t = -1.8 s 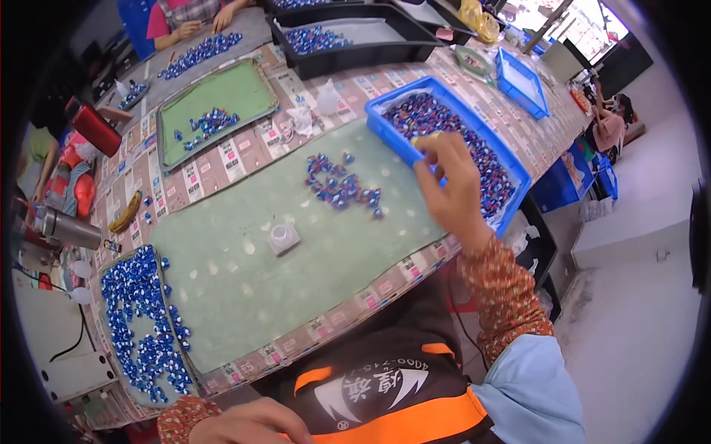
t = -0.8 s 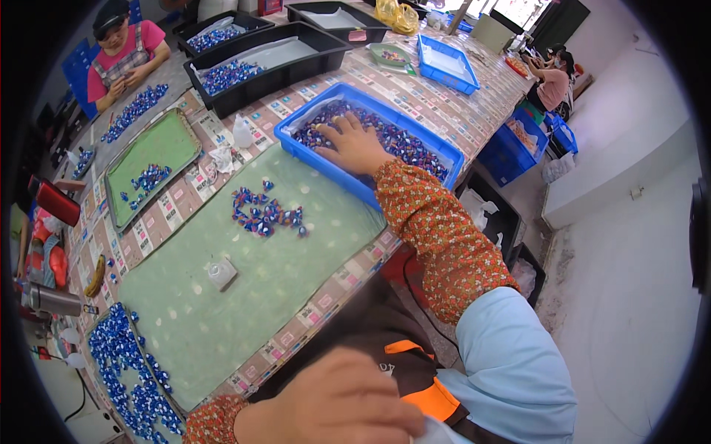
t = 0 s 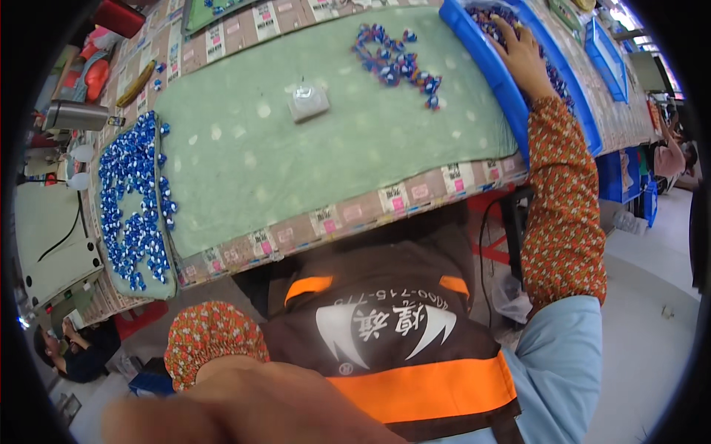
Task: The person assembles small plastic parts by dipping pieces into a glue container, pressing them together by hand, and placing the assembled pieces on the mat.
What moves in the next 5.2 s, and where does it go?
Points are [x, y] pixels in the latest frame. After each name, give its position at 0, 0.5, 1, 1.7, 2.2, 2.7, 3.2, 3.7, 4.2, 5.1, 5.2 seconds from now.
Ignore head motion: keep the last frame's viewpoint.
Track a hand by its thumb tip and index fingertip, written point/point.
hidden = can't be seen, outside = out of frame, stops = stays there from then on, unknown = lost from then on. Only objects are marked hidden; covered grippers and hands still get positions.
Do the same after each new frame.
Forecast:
handful of red-and-blue plastic parts: hidden hidden hidden [521, 43] [541, 38] [409, 97] [392, 91] stops
right hand: [489, 39]/[498, 17] [499, 46]/[505, 29] [490, 41]/[497, 27] [501, 36]/[512, 30] [523, 30]/[531, 27] [389, 100]/[397, 84] [435, 86]/[439, 69] [466, 139]/[467, 129] [452, 127]/[453, 119] [414, 123]/[411, 117] [413, 124]/[410, 117]

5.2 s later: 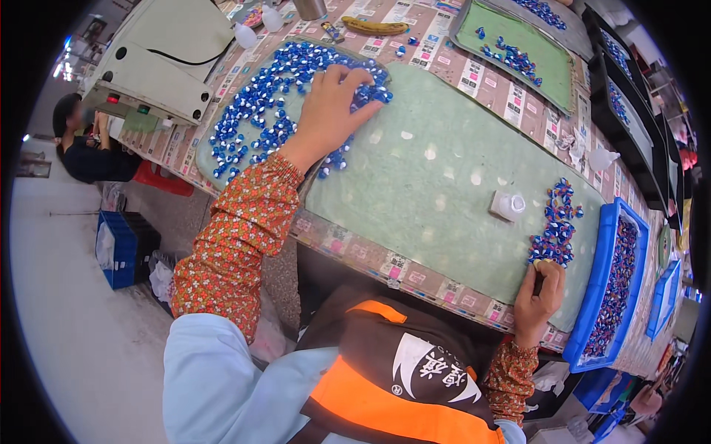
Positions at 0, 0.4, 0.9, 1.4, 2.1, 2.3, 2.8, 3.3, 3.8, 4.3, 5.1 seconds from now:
handful of blue-and-white plastic parts: [363, 88] [384, 114] [403, 146] stops
small red-and-blue plastic part: hidden hidden [521, 268] [520, 267] [529, 210] [521, 203] [523, 208] [459, 246] [455, 260] [454, 263] [427, 250]
small blue-and-white plastic part: hidden hidden hidden [420, 167] [436, 211] [434, 226] [439, 232] [442, 240] [442, 256] [445, 258] [422, 240]
left hand: [375, 105]/[365, 80] [391, 129]/[398, 119] [396, 160]/[405, 153] [416, 176]/[424, 163] [433, 217]/[439, 202] [430, 234]/[436, 218] [432, 237]/[438, 229] [437, 237]/[444, 231] [440, 261]/[440, 248] [440, 266]/[443, 253] [403, 196]/[407, 188]
right hand: [534, 268]/[538, 265] [532, 271]/[535, 267] [520, 278]/[521, 276] [522, 273]/[529, 263] [536, 217]/[537, 203] [526, 210]/[526, 194] [534, 216]/[532, 200] [462, 257]/[469, 243] [454, 264]/[460, 263] [457, 271]/[464, 263] [531, 242]/[531, 233]

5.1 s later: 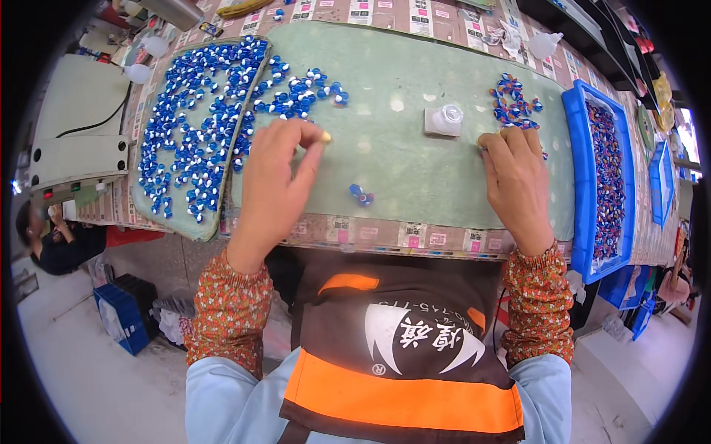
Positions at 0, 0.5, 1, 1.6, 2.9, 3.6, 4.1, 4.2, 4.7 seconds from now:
small red-and-blue plastic part: hidden hidden [461, 175] [480, 132] [383, 171] [387, 191] [390, 199] [391, 200] [399, 202]
small blue-and-white plastic part: hidden [344, 93] [344, 106] [337, 150] [363, 173] [374, 192] [378, 197] [379, 198] [387, 203]
left hand: [321, 152]/[322, 143] [341, 101]/[333, 91] [343, 116]/[339, 97] [336, 157]/[343, 135] [352, 178]/[358, 166] [369, 201]/[370, 182] [378, 204]/[381, 194] [378, 206]/[382, 194] [386, 211]/[391, 193]
right hand: [491, 152]/[487, 142] [481, 167]/[479, 158] [468, 186]/[469, 161] [482, 142]/[483, 126] [395, 180]/[392, 160] [396, 200]/[397, 191] [396, 202]/[397, 196] [398, 206]/[397, 201] [404, 208]/[406, 200]

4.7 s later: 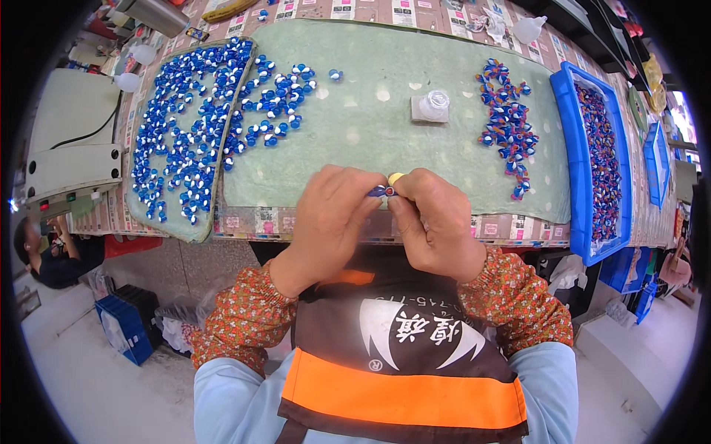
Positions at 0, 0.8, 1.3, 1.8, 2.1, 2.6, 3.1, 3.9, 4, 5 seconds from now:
small red-and-blue plastic part: [389, 191] [355, 172] stops
small blue-and-white plastic part: [377, 192] [344, 170] stops
small red-and-blue plastic part: hidden hidden [463, 150] [456, 145] [464, 133] [443, 99] [398, 151] [386, 184] [386, 183] [321, 168]
small blue-and-white plastic part: [336, 75] [336, 75] [337, 74] [323, 88] [325, 128] [341, 158] [351, 158] [373, 185] [373, 185] [326, 165]
left hand: [376, 200]/[380, 182] [312, 138]/[321, 123] [334, 83]/[336, 74] [324, 98]/[317, 80] [321, 134]/[326, 122] [338, 163]/[343, 152] [343, 163]/[352, 157] [373, 194]/[367, 178] [374, 194]/[368, 178] [343, 166]/[342, 150]
right hand: [394, 197]/[395, 188] [488, 153]/[481, 146] [472, 161]/[476, 139] [462, 154]/[464, 138] [471, 139]/[467, 125] [452, 105]/[444, 88] [414, 156]/[406, 131] [390, 190]/[393, 189] [390, 191]/[393, 190] [487, 126]/[489, 119]

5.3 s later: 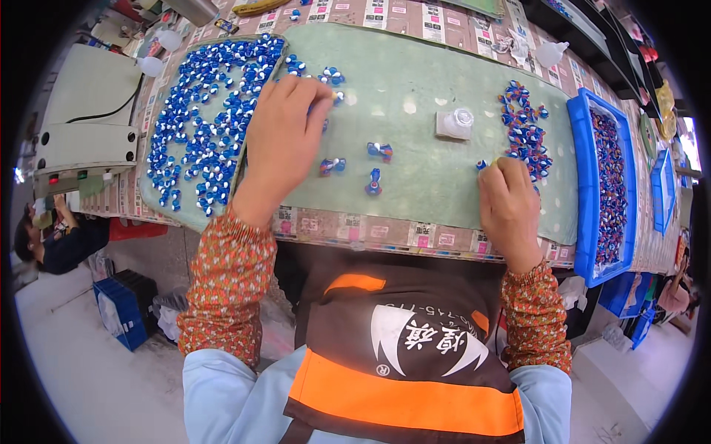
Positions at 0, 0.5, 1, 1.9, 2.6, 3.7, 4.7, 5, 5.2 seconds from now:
small red-and-blue plastic part: [482, 165] [479, 170] [482, 123] [435, 150] [408, 189] [385, 166] stops
small blue-and-white plastic part: [338, 98] [341, 99] [351, 114] [380, 162] [396, 187] [373, 168] stops
small red-and-blue plastic part: hidden hidden hidden hidden hidden hidden [485, 170] [485, 171] [495, 149]
small blue-and-white plastic part: hidden hidden hidden hidden hidden hidden [320, 96] [342, 129] [363, 152]
left hand: [328, 105]/[325, 100] [339, 107]/[335, 92] [353, 123]/[351, 106] [373, 165]/[384, 160] [392, 197]/[392, 181] [357, 169]/[358, 159] [320, 103]/[317, 89] [335, 130]/[339, 117] [355, 154]/[365, 139]
right hand: [486, 177]/[488, 175] [485, 177]/[488, 162] [489, 129]/[487, 114] [448, 160]/[444, 138] [414, 198]/[419, 193] [513, 156]/[514, 150] [488, 181]/[494, 166] [491, 177]/[493, 162] [499, 158]/[498, 145]

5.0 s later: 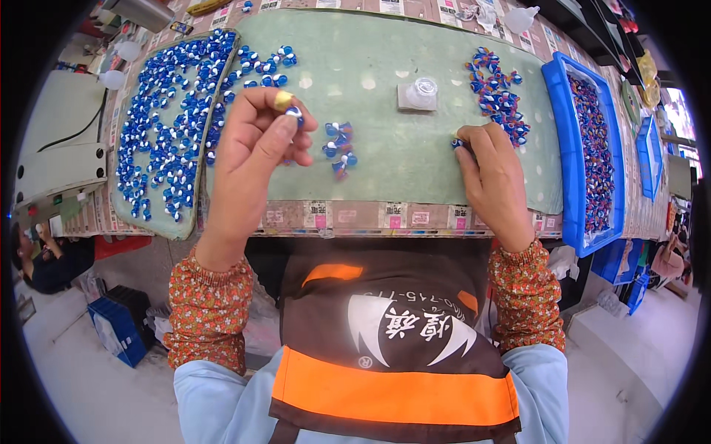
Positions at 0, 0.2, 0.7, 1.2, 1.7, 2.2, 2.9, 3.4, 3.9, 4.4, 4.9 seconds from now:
small red-and-blue plastic part: [458, 143] [466, 119] [433, 83] [434, 90] [373, 160] [371, 174] [343, 149] [354, 159] stops
small blue-and-white plastic part: [294, 114] [319, 135] [341, 155] [346, 152] [356, 161] [358, 176] [331, 150] [342, 156] stops
small red-and-blue plastic part: hidden hidden hidden hidden hidden hidden [491, 141] [449, 149] [456, 155] [459, 154] [449, 95]
small blue-and-white plastic part: hidden hidden hidden hidden hidden hidden hidden hidden hidden [273, 108] [297, 117]
left hand: [286, 116]/[291, 102] [309, 138]/[320, 121] [334, 159]/[338, 146] [338, 158]/[347, 148] [344, 166]/[352, 152] [357, 185]/[352, 166] [326, 161]/[323, 144] [270, 122]/[270, 111] [278, 115]/[270, 103] [270, 116]/[266, 107] [297, 126]/[294, 114]
right hand: [464, 149]/[465, 134] [470, 128]/[468, 114] [444, 90]/[436, 72] [447, 102]/[437, 82] [385, 169]/[382, 152] [378, 179]/[380, 176] [498, 139]/[496, 132] [461, 152]/[465, 148] [465, 162]/[465, 146] [467, 159]/[465, 144] [460, 101]/[455, 85]

